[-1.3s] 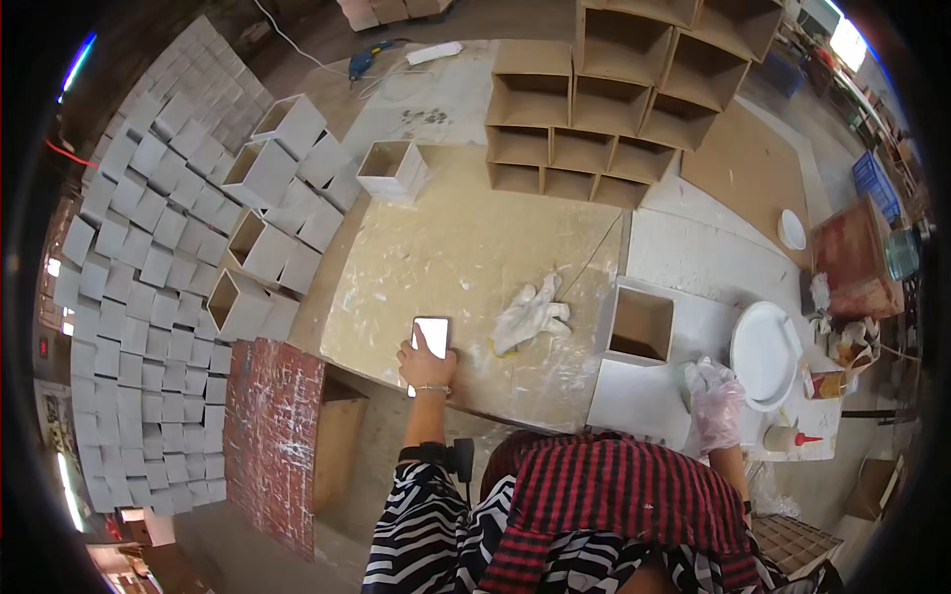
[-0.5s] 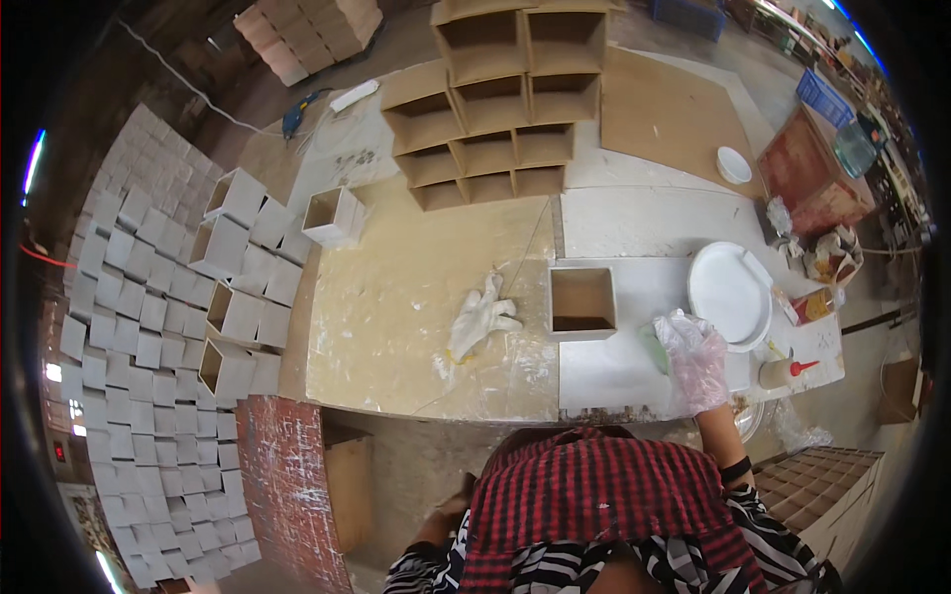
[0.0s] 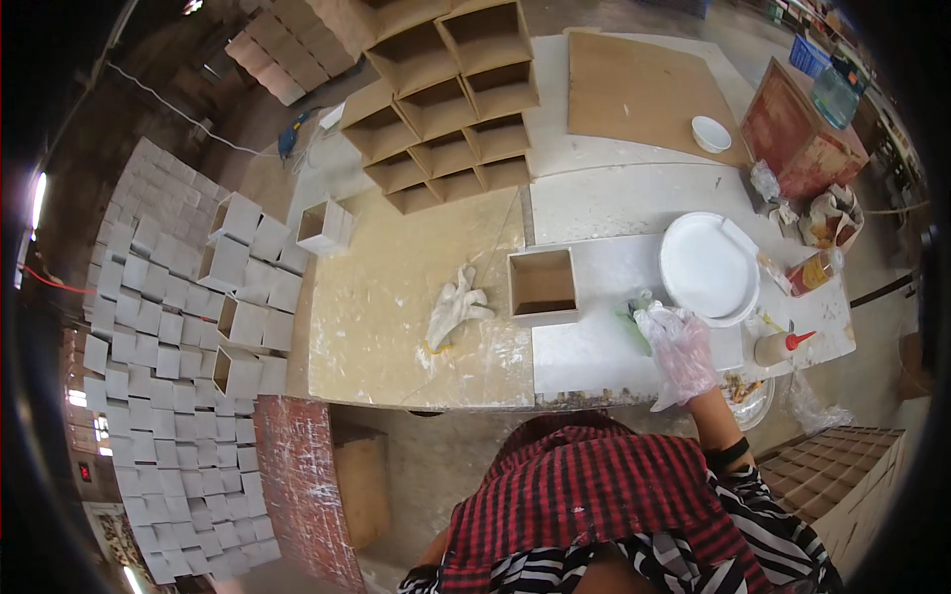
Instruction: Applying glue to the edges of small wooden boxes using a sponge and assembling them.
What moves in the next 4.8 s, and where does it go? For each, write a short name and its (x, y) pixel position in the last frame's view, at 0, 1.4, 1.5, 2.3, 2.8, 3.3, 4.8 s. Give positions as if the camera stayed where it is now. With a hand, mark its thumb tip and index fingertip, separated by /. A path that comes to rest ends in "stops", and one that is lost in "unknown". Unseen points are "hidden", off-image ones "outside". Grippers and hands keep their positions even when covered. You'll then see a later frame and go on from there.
white knit glove with yellow cuff: (455, 309) (455, 309) (455, 309) (455, 309) (455, 306) (464, 310) (437, 325)
left hand: (485, 520)/(480, 515) (466, 533)/(460, 529) (464, 534)/(458, 529) (468, 515)/(461, 509) (455, 342)/(445, 346) (452, 320)/(460, 326) (458, 344)/(461, 345)
right hand: (649, 331)/(649, 315) (633, 345)/(633, 329) (631, 345)/(633, 337) (638, 350)/(642, 341) (533, 410)/(524, 379) (476, 342)/(482, 333) (461, 360)/(458, 359)

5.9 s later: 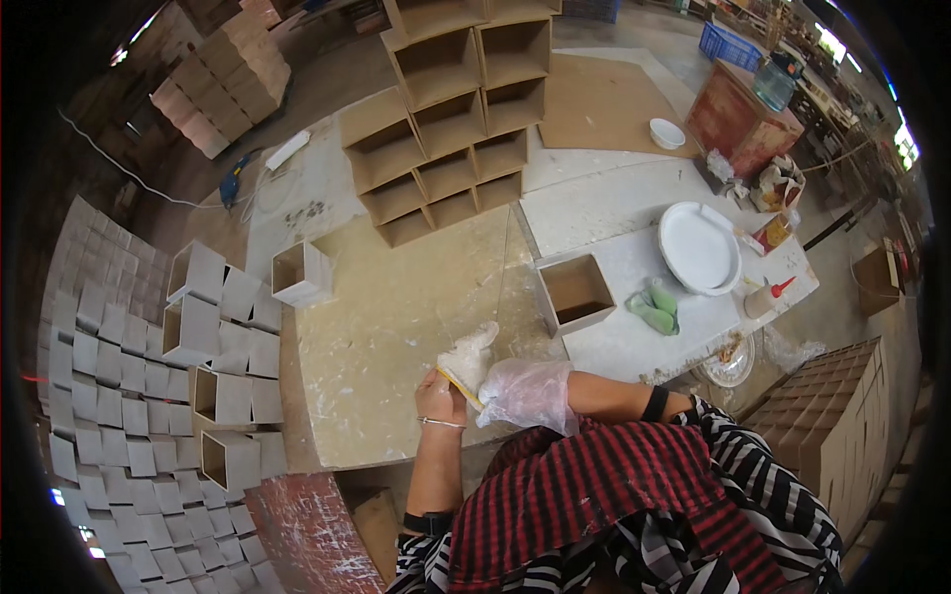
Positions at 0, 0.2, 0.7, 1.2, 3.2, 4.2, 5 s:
white knit glove with yellow cuff: (465, 361) (462, 362) (475, 363) (486, 355) (493, 355) (476, 324) (502, 336)
left hand: (448, 360)/(452, 350) (449, 360)/(456, 354) (470, 365)/(470, 354) (491, 324)/(508, 312) (510, 359)/(509, 349) (402, 307)/(435, 249) (410, 298)/(474, 238)
right hand: (490, 422)/(498, 404) (491, 411)/(499, 399) (498, 420)/(503, 415) (495, 425)/(501, 417) (492, 397)/(499, 382) (522, 342)/(516, 333) (498, 375)/(516, 387)

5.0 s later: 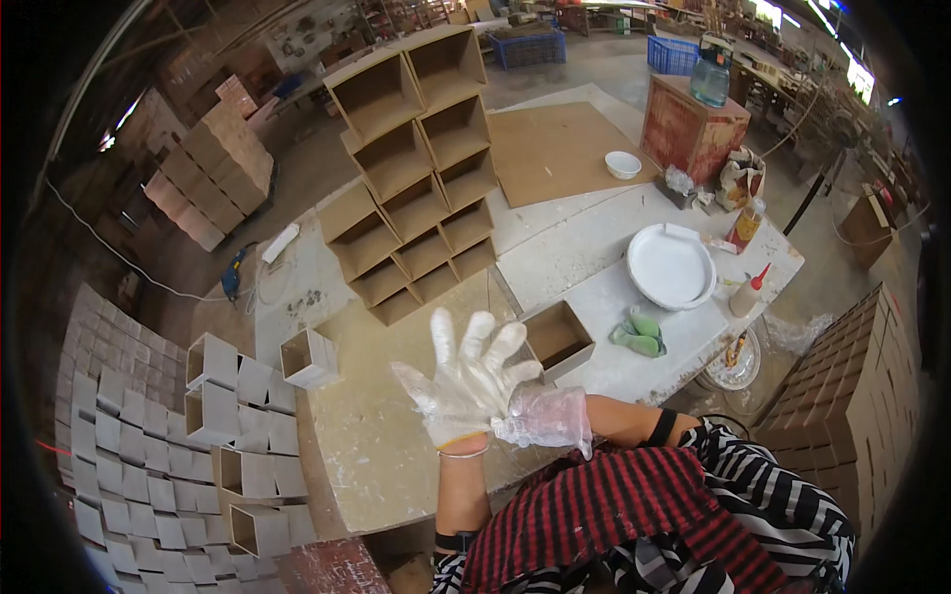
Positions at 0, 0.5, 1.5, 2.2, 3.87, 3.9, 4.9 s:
white knit glove with yellow cuff: (465, 386) (475, 380) (469, 361) (483, 367) (497, 389) (497, 388) (468, 356)
left hand: (398, 365)/(444, 306) (433, 345)/(501, 304) (437, 327)/(464, 307) (447, 324)/(505, 297) (535, 372)/(531, 358) (537, 371)/(534, 356) (426, 326)/(451, 290)
right hand: (493, 424)/(516, 433) (531, 349)/(513, 334) (492, 411)/(486, 391) (507, 427)/(501, 432) (522, 446)/(497, 409) (521, 443)/(498, 406) (509, 403)/(501, 401)

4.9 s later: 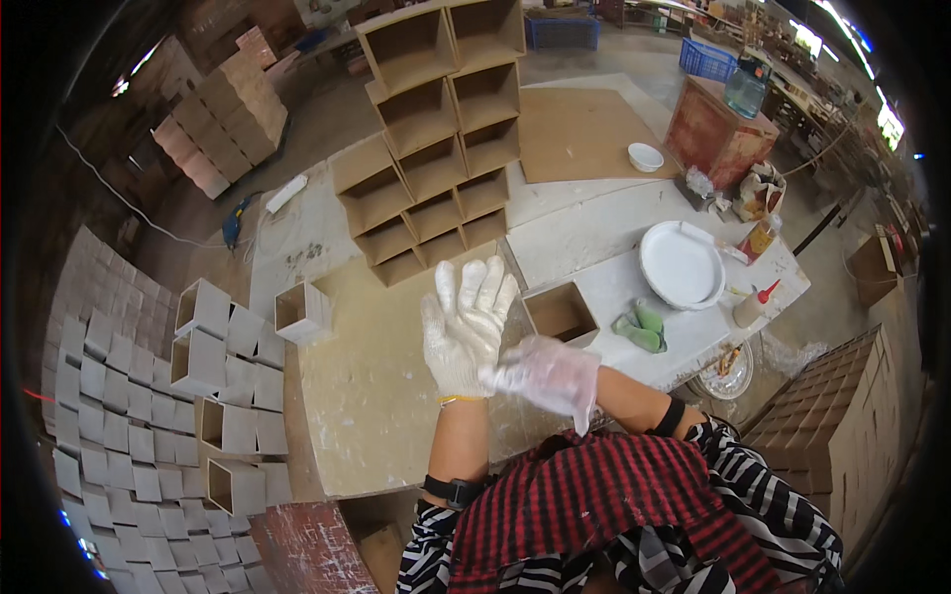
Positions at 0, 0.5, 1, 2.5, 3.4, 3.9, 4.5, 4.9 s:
small white wooden box: (560, 315) (560, 315) (560, 315) (553, 320) (530, 338) (535, 302) (530, 300) (552, 317)
green sponge: (642, 327) (642, 327) (642, 327) (631, 320) (640, 303) (630, 257) (647, 257) (634, 280)
left hand: (424, 295)/(453, 261) (424, 293)/(454, 256) (420, 297)/(447, 263) (556, 299)/(559, 304) (491, 326)/(510, 313) (543, 298)/(534, 273) (488, 303)/(501, 283) (538, 319)/(531, 292)
right hand: (501, 381)/(493, 379) (493, 394)/(480, 386) (484, 409)/(487, 403) (617, 340)/(622, 312) (632, 293)/(613, 287) (626, 241)/(596, 232) (630, 254)/(613, 226) (616, 294)/(613, 254)

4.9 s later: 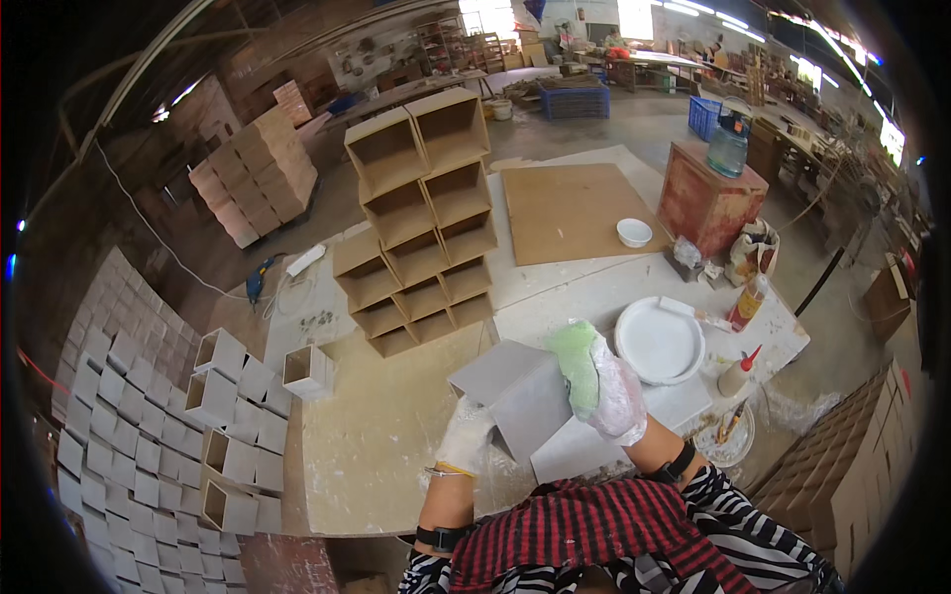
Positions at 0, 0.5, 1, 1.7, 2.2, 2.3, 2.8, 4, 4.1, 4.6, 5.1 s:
small white wooden box: (516, 395) (523, 407) (539, 417) (518, 399) (493, 405) (484, 407) (491, 423) (509, 432) (510, 430) (520, 434) (513, 411)
green sponge: (575, 365) (579, 375) (563, 333) (580, 364) (573, 373) (568, 374) (542, 373) (548, 362) (542, 351) (502, 348) (538, 351)
left hand: (500, 396)/(498, 371) (469, 387)/(499, 374) (477, 392)/(513, 383) (500, 414)/(508, 393) (503, 431)/(502, 401) (503, 434)/(501, 404) (499, 457)/(496, 422) (462, 416)/(488, 399) (461, 414)/(489, 400) (493, 425)/(505, 411) (522, 445)/(525, 431)
right hand: (570, 377)/(568, 340) (575, 380)/(576, 342) (558, 353)/(545, 330) (576, 382)/(568, 340) (574, 373)/(568, 335) (575, 371)/(569, 334) (553, 360)/(533, 344) (545, 336)/(520, 327) (535, 339)/(513, 325) (517, 369)/(491, 343) (548, 337)/(529, 323)

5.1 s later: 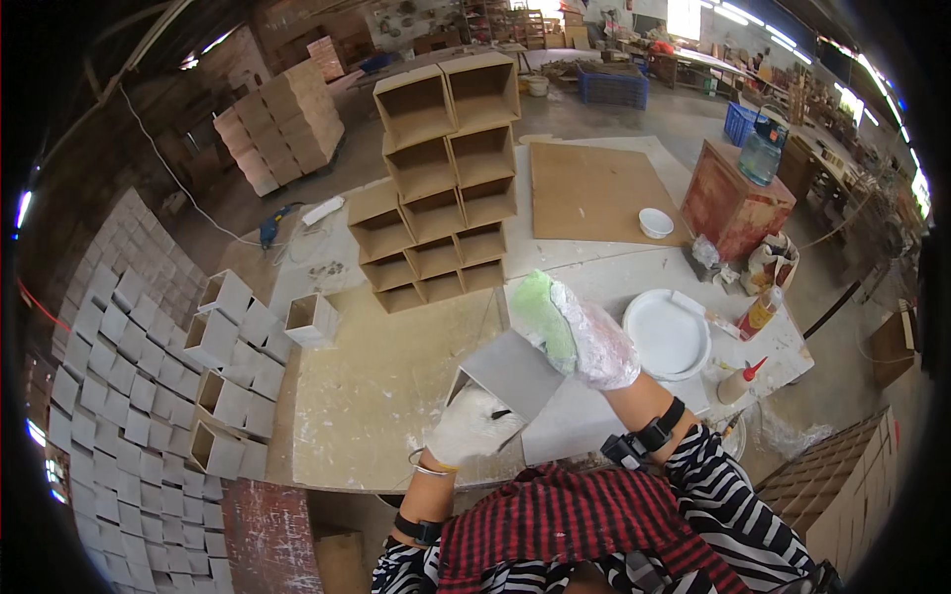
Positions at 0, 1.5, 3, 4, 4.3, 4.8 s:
small white wooden box: (508, 380) (449, 430) (183, 376) hidden hidden hidden
green sponge: (541, 316) (532, 348) (484, 363) (651, 348) (673, 332) hidden
left hand: (513, 416)/(518, 403) (422, 455)/(427, 436) (211, 349)/(194, 349) (412, 98)/(411, 96) (441, 98)/(414, 100) (427, 87)/(418, 94)
right hand: (554, 307)/(537, 291) (547, 314)/(522, 326) (480, 367)/(490, 345) (655, 349)/(661, 340) (672, 341)/(671, 331) (665, 361)/(663, 357)

